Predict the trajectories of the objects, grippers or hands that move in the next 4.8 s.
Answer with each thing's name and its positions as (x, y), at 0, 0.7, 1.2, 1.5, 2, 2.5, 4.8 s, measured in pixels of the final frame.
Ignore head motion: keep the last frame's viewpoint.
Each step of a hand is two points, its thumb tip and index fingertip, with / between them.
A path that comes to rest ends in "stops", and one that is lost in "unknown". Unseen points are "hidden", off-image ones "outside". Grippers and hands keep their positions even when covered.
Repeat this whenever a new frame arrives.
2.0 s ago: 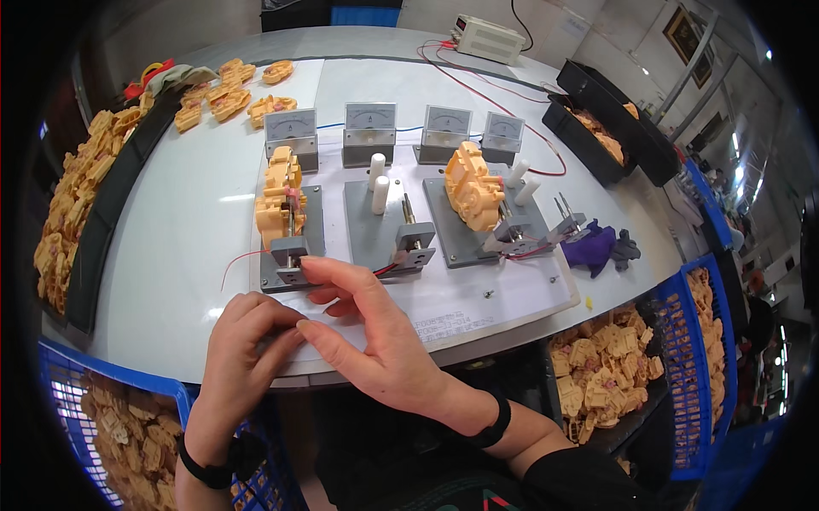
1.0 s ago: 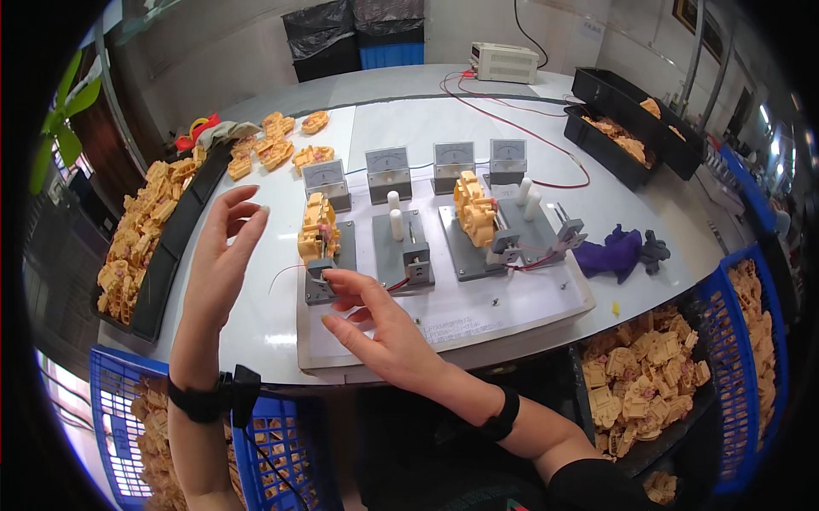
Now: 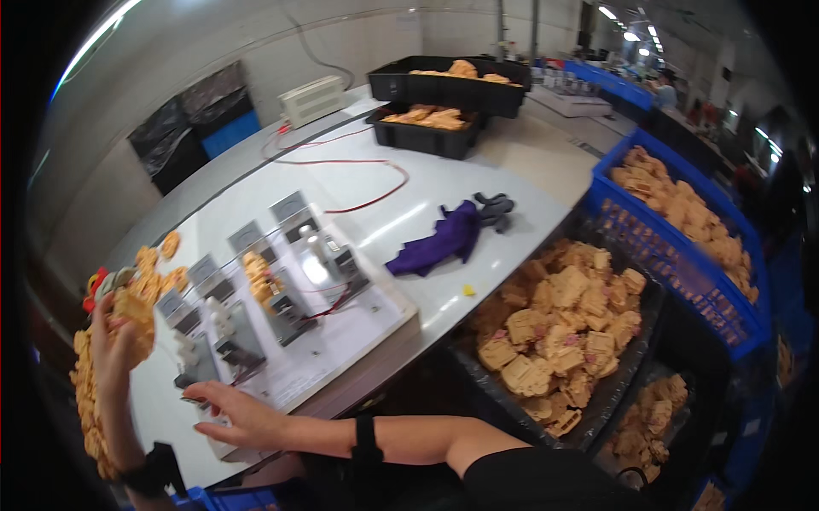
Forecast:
orange plastic gearbox: (132, 326) (675, 213) hidden hidden hidden hidden hidden
left hand: (132, 325)/(123, 294) (288, 441)/(280, 399) (261, 431)/(259, 412) (259, 430)/(254, 422) (273, 434)/(265, 421) (276, 437)/(265, 422) (277, 430)/(268, 421)
right hand: (205, 425)/(190, 385) (676, 231)/(673, 228) (608, 235)/(606, 228) (438, 302)/(431, 297) (339, 351)/(332, 343) stops

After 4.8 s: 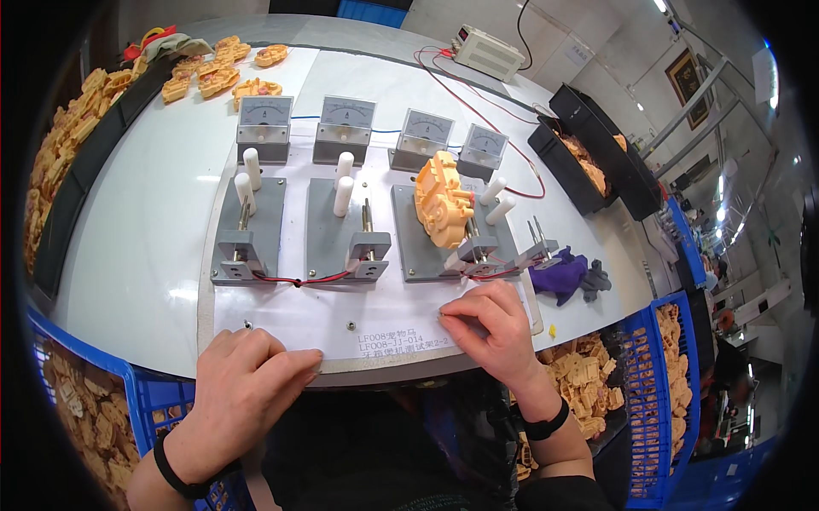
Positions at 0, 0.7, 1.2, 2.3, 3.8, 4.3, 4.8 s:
left hand: (307, 371)/(312, 360) (298, 370)/(304, 359) (290, 385)/(303, 367) (290, 387)/(309, 354) (70, 305)/(71, 274) (116, 398)/(101, 386) (134, 391)/(121, 379)
right hand: (446, 319)/(451, 310) (438, 321)/(441, 309) (437, 331)/(445, 320) (437, 320)/(452, 295) (583, 336)/(588, 331) unknown

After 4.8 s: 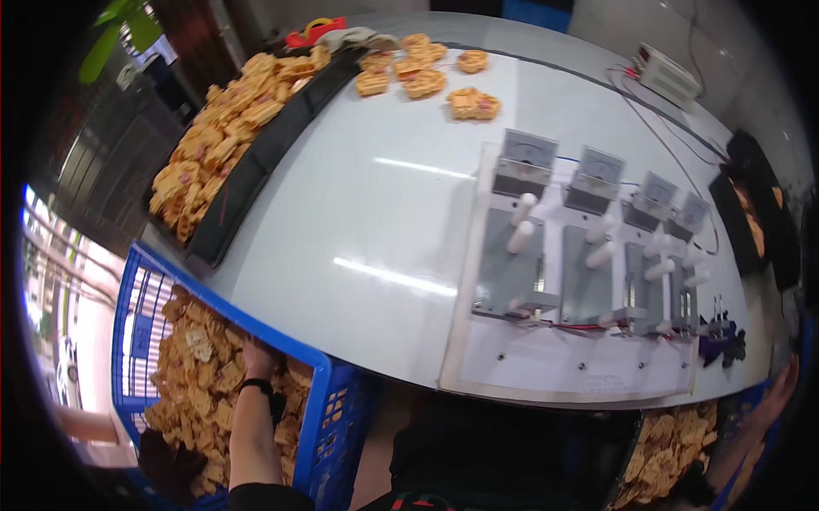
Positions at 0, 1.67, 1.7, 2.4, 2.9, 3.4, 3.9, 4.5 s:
orange plastic gearbox: hidden (435, 214) (437, 208) (457, 176) (461, 174) (459, 170) (535, 209) (530, 236)
left hand: (282, 345)/(270, 331) (426, 259)/(426, 183) (429, 252)/(429, 177) (450, 220)/(450, 145) (455, 214)/(453, 153) (451, 204)/(456, 141) (499, 243)/(550, 223) (429, 244)/(480, 180)

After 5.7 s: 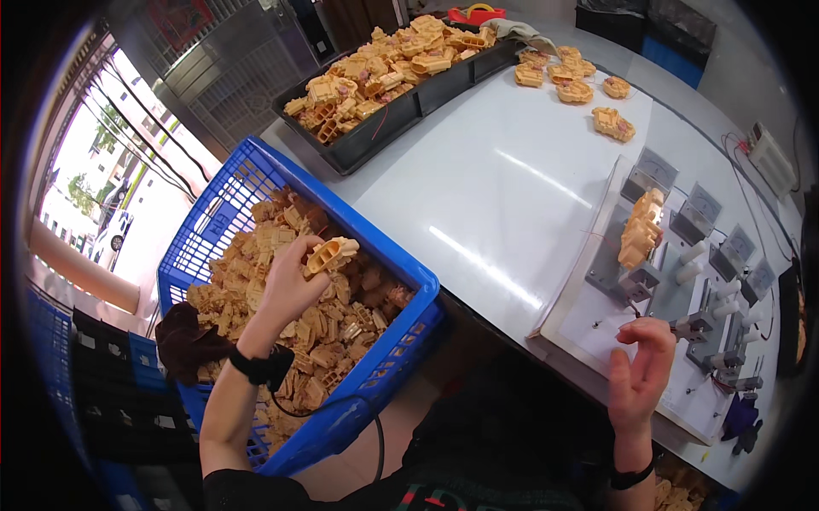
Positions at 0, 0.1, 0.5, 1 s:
orange plastic gearbox: (330, 255) (353, 262) (550, 369) (639, 310)
left hand: (325, 278)/(324, 250) (336, 290)/(344, 252) (520, 394)/(559, 349) (634, 325)/(628, 242)
right hand: (609, 355)/(632, 328) (595, 366)/(619, 338) (544, 394)/(564, 313) (669, 357)/(698, 322)

